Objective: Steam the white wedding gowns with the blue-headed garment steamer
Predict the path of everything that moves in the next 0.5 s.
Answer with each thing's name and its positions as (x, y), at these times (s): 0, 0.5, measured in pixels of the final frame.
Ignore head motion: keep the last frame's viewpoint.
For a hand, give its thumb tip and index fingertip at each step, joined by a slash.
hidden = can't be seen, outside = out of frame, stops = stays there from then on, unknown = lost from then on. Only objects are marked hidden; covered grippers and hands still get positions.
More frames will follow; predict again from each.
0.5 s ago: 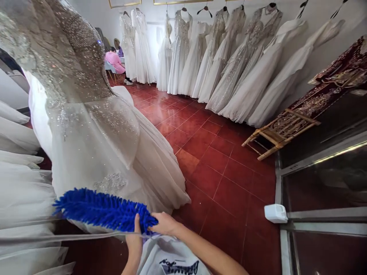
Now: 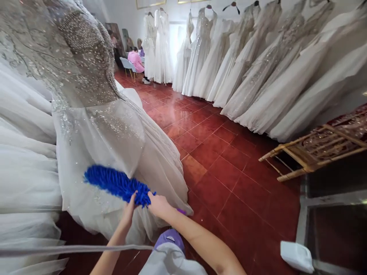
blue fluffy duster with purple handle: (123, 187) (76, 186)
left hand: (134, 192)/(135, 190) (118, 178)/(117, 177)

